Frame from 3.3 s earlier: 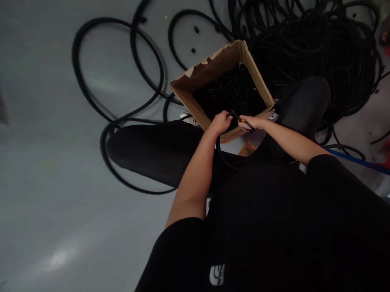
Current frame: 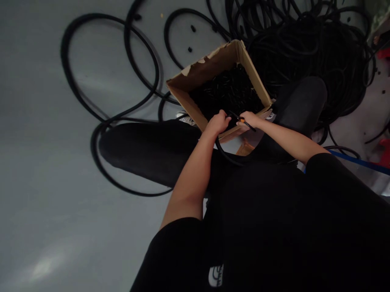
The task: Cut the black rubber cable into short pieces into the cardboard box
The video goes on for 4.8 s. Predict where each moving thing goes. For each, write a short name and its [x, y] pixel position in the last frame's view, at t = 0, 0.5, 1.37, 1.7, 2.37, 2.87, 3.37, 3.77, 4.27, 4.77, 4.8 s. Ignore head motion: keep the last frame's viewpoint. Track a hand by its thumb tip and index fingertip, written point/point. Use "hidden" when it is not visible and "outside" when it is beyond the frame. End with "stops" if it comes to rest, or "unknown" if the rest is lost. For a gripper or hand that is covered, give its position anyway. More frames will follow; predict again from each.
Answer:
left hand: [229, 119]/[229, 116] [232, 119]/[230, 114] [229, 118]/[228, 115] [228, 119]/[228, 115] [226, 121]/[225, 115] [224, 116]/[223, 111] [223, 112]/[221, 110] [225, 110]/[224, 110] stops

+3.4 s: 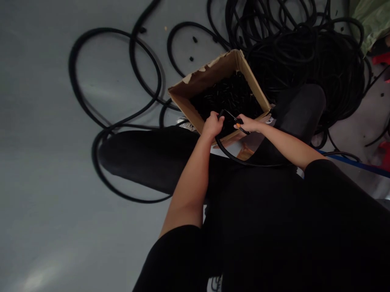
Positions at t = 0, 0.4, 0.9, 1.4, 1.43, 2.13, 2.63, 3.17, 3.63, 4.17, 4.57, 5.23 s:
left hand: [222, 118]/[221, 115] [224, 116]/[223, 116] [224, 118]/[224, 117] [224, 118]/[225, 117] [224, 118]/[225, 117] [224, 119]/[224, 117] [225, 120]/[224, 117] [230, 122]/[229, 120] [228, 120]/[227, 119] [228, 122]/[227, 120] [232, 123]/[232, 123] [228, 119]/[227, 113]
right hand: [234, 127]/[235, 121] [232, 125]/[233, 121] [232, 127]/[233, 123] [231, 127]/[233, 124] [231, 127]/[233, 124] [228, 127]/[234, 124] [225, 126]/[235, 123] [226, 130]/[236, 124] [229, 128]/[236, 124] [233, 129]/[237, 127] [236, 129]/[237, 125] [237, 128]/[236, 123]

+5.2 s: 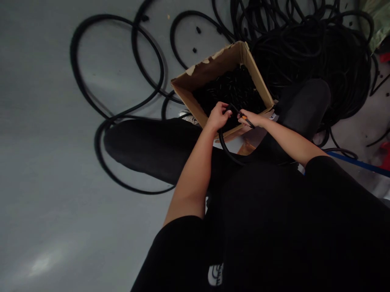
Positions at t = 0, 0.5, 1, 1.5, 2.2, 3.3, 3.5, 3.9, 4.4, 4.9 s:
left hand: [231, 113]/[230, 107] [236, 118]/[234, 111] [234, 115]/[232, 110] [233, 114]/[231, 111] [233, 114]/[230, 110] [232, 115]/[229, 109] [232, 114]/[229, 110] [234, 117]/[231, 113] [232, 117]/[230, 112] [236, 121]/[234, 117]
right hand: [240, 123]/[239, 118] [238, 122]/[239, 119] [234, 123]/[236, 117] [234, 123]/[237, 117] [232, 121]/[237, 117] [240, 120]/[242, 119] [239, 120]/[242, 119] [239, 121]/[242, 118] [240, 119]/[242, 121] [244, 123]/[242, 122]

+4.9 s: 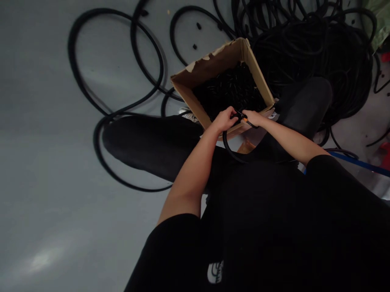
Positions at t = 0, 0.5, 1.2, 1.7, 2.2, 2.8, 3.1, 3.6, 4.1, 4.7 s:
left hand: [235, 119]/[234, 115] [229, 111]/[227, 105] [238, 112]/[229, 108] [235, 109]/[228, 105] [232, 111]/[229, 108] [228, 112]/[226, 106] [231, 109]/[226, 103] [235, 113]/[231, 106] [231, 111]/[227, 107] [238, 115]/[232, 111]
right hand: [243, 121]/[242, 120] [243, 120]/[245, 118] [237, 122]/[239, 118] [239, 114]/[240, 113] [239, 114]/[242, 115] [240, 117]/[242, 116] [235, 120]/[238, 117] [236, 120]/[239, 117] [240, 116]/[243, 117] [239, 119]/[241, 117]

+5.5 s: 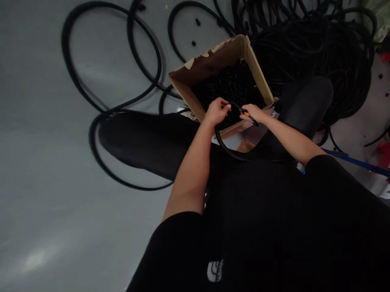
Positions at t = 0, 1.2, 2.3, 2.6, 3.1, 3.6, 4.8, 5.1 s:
left hand: [231, 108]/[227, 105] [235, 113]/[231, 103] [236, 113]/[233, 109] [235, 112]/[233, 109] [233, 112]/[232, 108] [233, 110]/[228, 105] [235, 113]/[231, 108] [236, 114]/[232, 109]

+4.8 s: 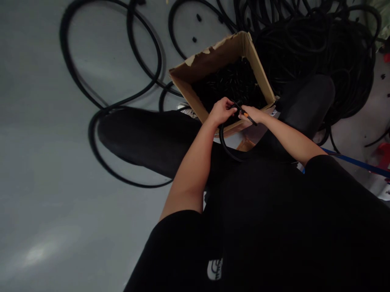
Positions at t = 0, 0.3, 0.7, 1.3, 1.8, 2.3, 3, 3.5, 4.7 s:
left hand: [236, 112]/[232, 106] [237, 113]/[232, 107] [240, 111]/[234, 107] [238, 108]/[232, 105] [236, 106]/[231, 103] [245, 108]/[233, 108] [237, 109]/[231, 105] stops

